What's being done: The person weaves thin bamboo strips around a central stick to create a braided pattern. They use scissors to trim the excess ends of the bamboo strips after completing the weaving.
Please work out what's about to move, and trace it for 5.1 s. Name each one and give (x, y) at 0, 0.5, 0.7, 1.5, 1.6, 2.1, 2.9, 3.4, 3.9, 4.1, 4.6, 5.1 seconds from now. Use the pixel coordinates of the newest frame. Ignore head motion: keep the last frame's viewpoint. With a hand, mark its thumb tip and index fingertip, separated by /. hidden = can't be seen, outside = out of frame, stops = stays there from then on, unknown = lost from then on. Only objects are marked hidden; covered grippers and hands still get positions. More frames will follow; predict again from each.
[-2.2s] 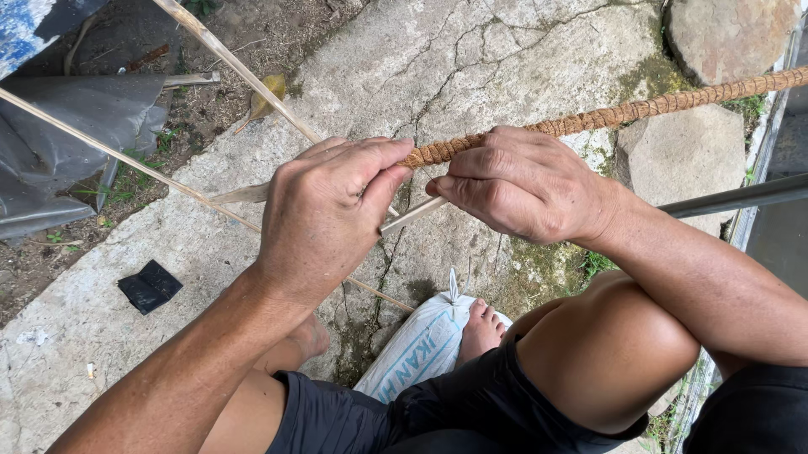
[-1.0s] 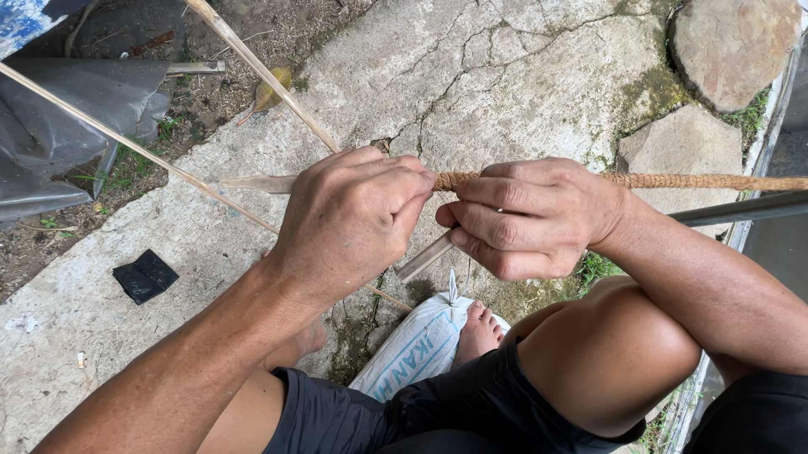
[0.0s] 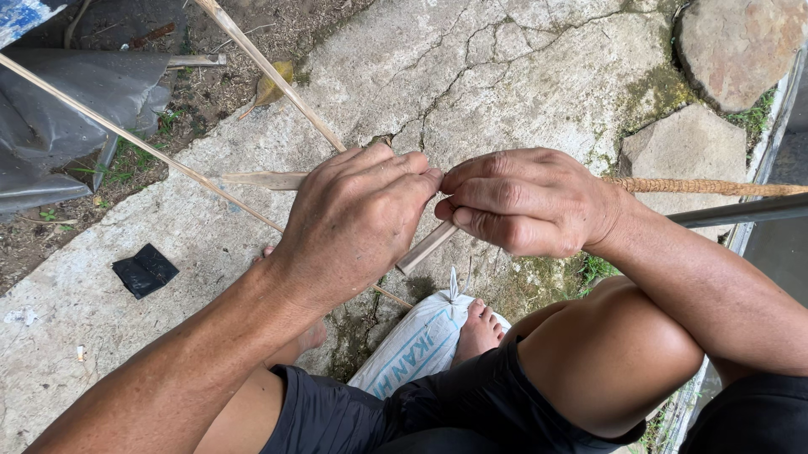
bamboo stick wrapped in brown fiber: (631, 184) (468, 183) (477, 175) (603, 163) (580, 160) (533, 144) (414, 94) (417, 102) (423, 111) (424, 113) (491, 136) (554, 173)
short bamboo spool with black thread: (436, 240) (465, 146) (463, 128) (402, 157) (394, 162) (366, 165) (379, 171) (387, 175) (400, 181) (374, 204) (366, 230) (417, 157)
left hand: (420, 195)/(431, 186) (432, 188)/(436, 179) (437, 187)/(436, 176) (418, 187)/(419, 181) (397, 184)/(390, 191) (369, 188)/(370, 181) (349, 160)/(351, 148) (362, 153)/(365, 145) (370, 158)/(369, 148) (371, 155)/(370, 145) (371, 170)/(363, 136) (375, 192)/(366, 165)
right hand: (456, 214)/(477, 216) (454, 171)/(471, 142) (455, 149)/(468, 131) (404, 149)/(401, 151) (383, 155)/(380, 152) (346, 154)/(339, 136) (398, 143)/(364, 122) (407, 159)/(384, 168) (383, 185)/(381, 209) (363, 207)/(374, 224) (385, 219)/(396, 216) (391, 183)/(396, 165)

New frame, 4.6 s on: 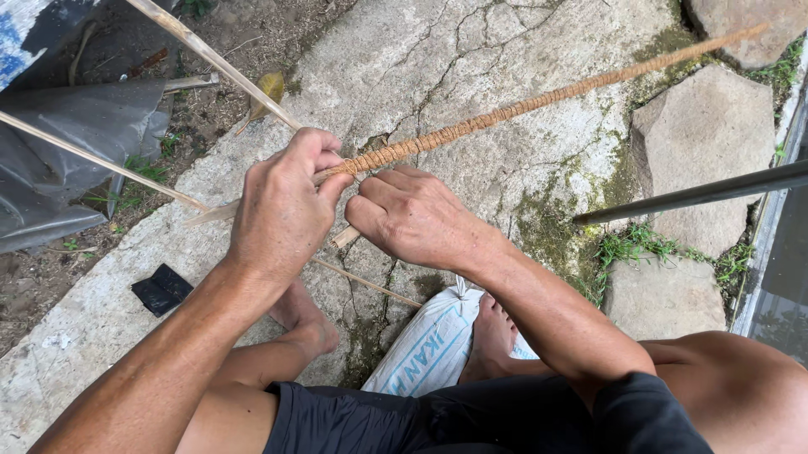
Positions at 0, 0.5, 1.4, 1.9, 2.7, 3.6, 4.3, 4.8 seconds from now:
bamboo stick wrapped in brown fiber: (461, 129) (524, 159) (521, 171) (515, 162) (406, 103) (397, 85) (154, 232) (385, 155)
short bamboo spool with black thread: (348, 235) (389, 158) (325, 158) (328, 151) (334, 138) (381, 133) (322, 198) (342, 211)
left hand: (347, 176)/(334, 143) (351, 197)/(335, 172) (359, 204)/(341, 194) (350, 206)/(325, 176) (332, 172)/(274, 125) (336, 184)/(304, 122) (291, 224)/(298, 192) (353, 189)/(358, 180)
right hand: (367, 223)/(376, 218) (366, 186)/(369, 168) (340, 170)/(322, 143) (340, 169)/(331, 147) (349, 140)/(340, 138) (351, 143)/(340, 133) (351, 188)/(337, 160) (372, 204)/(352, 173)

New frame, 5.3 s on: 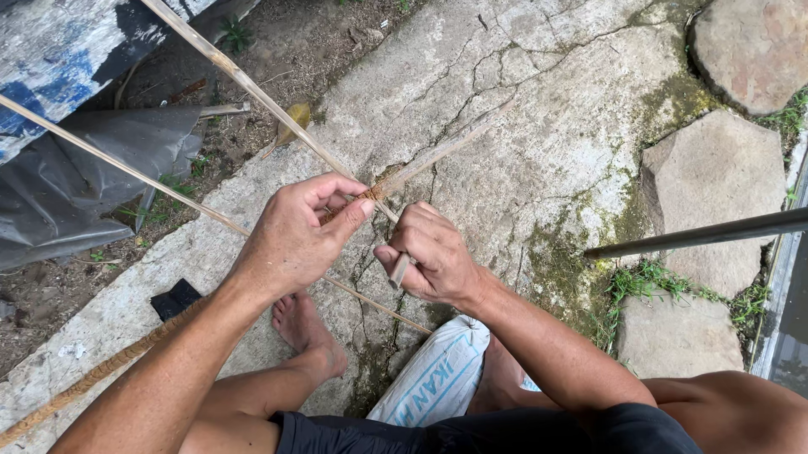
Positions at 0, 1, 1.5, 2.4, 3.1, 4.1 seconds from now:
bamboo stick wrapped in brown fiber: (183, 319) (218, 307) (200, 335) (183, 328) (194, 357) (212, 355)
short bamboo spool with black thread: (400, 269) (397, 181) (374, 308) (370, 336) (371, 254) (347, 241)
left hand: (369, 210)/(369, 197) (390, 309)/(384, 296) (362, 229)/(362, 220) (331, 244)/(323, 228) (360, 311)/(355, 296) (370, 338)/(378, 310)
right hand: (373, 252)/(398, 252) (386, 204)/(416, 223) (372, 312)/(406, 294) (374, 285)/(401, 299) (394, 263)/(408, 259) (351, 268)/(388, 277)

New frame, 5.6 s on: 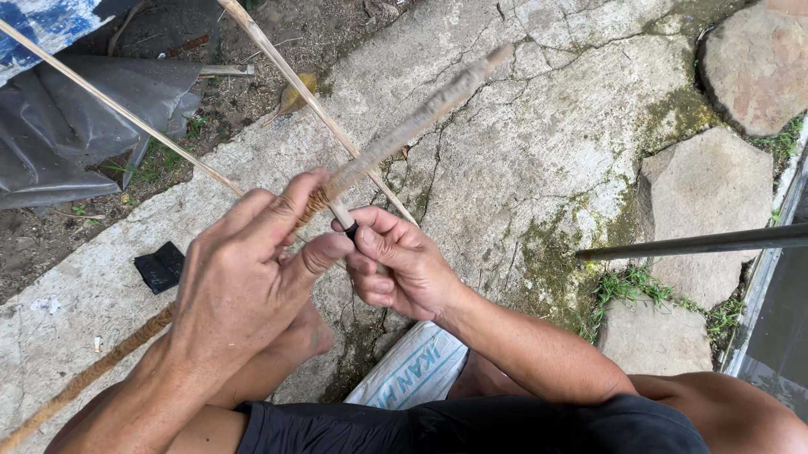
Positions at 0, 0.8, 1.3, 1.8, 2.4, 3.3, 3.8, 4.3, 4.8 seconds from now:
bamboo stick wrapped in brown fiber: (162, 320) (215, 299) (216, 295) (221, 295) (216, 289) (218, 288) (226, 287) (215, 286) (193, 289)
short bamboo spool with black thread: (352, 231) (405, 262) (409, 254) (400, 266) (409, 264) (392, 254) (396, 303) (400, 295) (373, 275)
left hand: (349, 247)/(319, 172) (393, 362)/(386, 277) (381, 353)/(379, 269) (388, 358)/(383, 276) (385, 366)/(379, 279) (385, 388)/(375, 302) (396, 392)/(377, 309) (386, 311)/(360, 270) (369, 271)/(338, 232)
right hand: (372, 235)/(348, 227) (427, 260)/(414, 249) (427, 250)/(419, 240) (423, 262)/(411, 256) (425, 272)/(397, 271) (404, 228)/(381, 205) (390, 274)/(357, 262) (375, 294)/(365, 269) (372, 248)/(329, 203)

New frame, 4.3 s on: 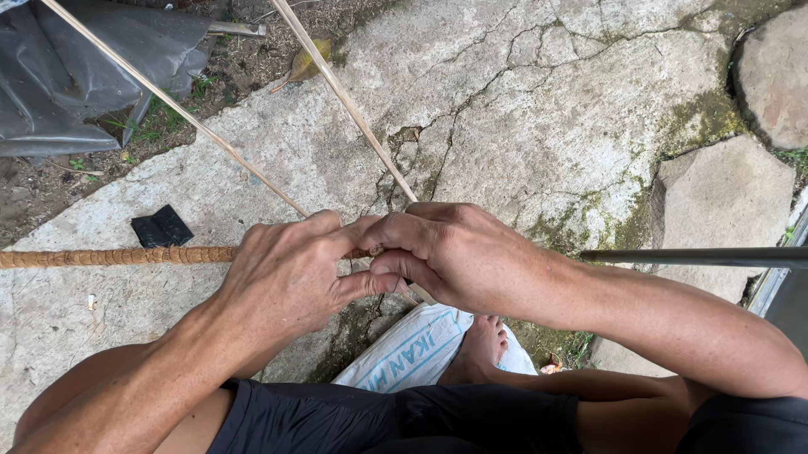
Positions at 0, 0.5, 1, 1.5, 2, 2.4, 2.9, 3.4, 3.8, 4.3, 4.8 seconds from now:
bamboo stick wrapped in brown fiber: (215, 255) (191, 257) (363, 165) (332, 192) (355, 184) (361, 148) (352, 149) (313, 109) (296, 102) (284, 145) (202, 233)
short bamboo spool with black thread: (407, 280) (383, 257) (359, 220) (365, 245) (370, 240) (320, 292) (332, 310) (339, 337) (356, 344) (347, 342) (425, 154)
left hand: (390, 296)/(365, 252) (377, 253)/(346, 210) (324, 174)/(347, 172) (303, 146)/(353, 156) (338, 179)/(371, 169) (339, 178)/(351, 155) (355, 166)/(363, 83) (313, 122)/(319, 81) (298, 128)/(303, 85) (346, 164)/(325, 89) (383, 222)/(351, 250)
right hand: (381, 277)/(372, 250) (383, 229)/(343, 176) (361, 236)/(370, 191) (347, 241)/(365, 226) (341, 246)/(364, 235) (314, 289)/(341, 283) (315, 299)/(345, 301) (323, 313)/(353, 326) (328, 320)/(362, 332) (313, 349)/(358, 348) (418, 163)/(422, 178)

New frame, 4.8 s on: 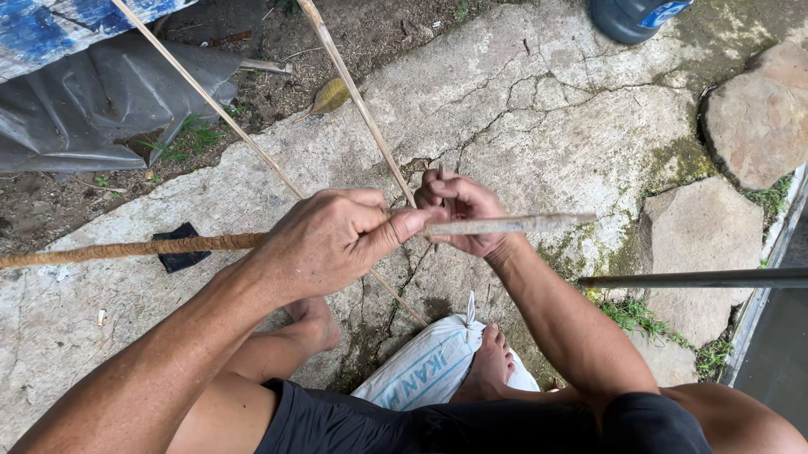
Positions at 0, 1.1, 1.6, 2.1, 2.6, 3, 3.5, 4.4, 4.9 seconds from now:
bamboo stick wrapped in brown fiber: (246, 241) (271, 254) (243, 273) (436, 182) (442, 179) (443, 180) (439, 172) (407, 161) (422, 148)
short bamboo spool with black thread: (441, 177) (418, 139) (458, 167) (482, 175) (486, 180) (446, 200) (456, 182) (390, 212) (404, 218)
left hand: (412, 233)/(377, 260) (414, 200)/(395, 211) (402, 200)/(398, 202) (410, 188)/(402, 234) (416, 185)/(412, 232) (434, 199)/(443, 181) (421, 189)/(424, 172) (390, 148)/(391, 183) (405, 156)/(399, 176)
right hand: (434, 184)/(438, 197) (391, 166)/(403, 117) (488, 135)/(463, 152) (524, 160)/(497, 161) (526, 170)/(503, 172) (467, 182)/(476, 151) (435, 194)/(493, 146) (390, 233)/(418, 179) (403, 232)/(415, 196)

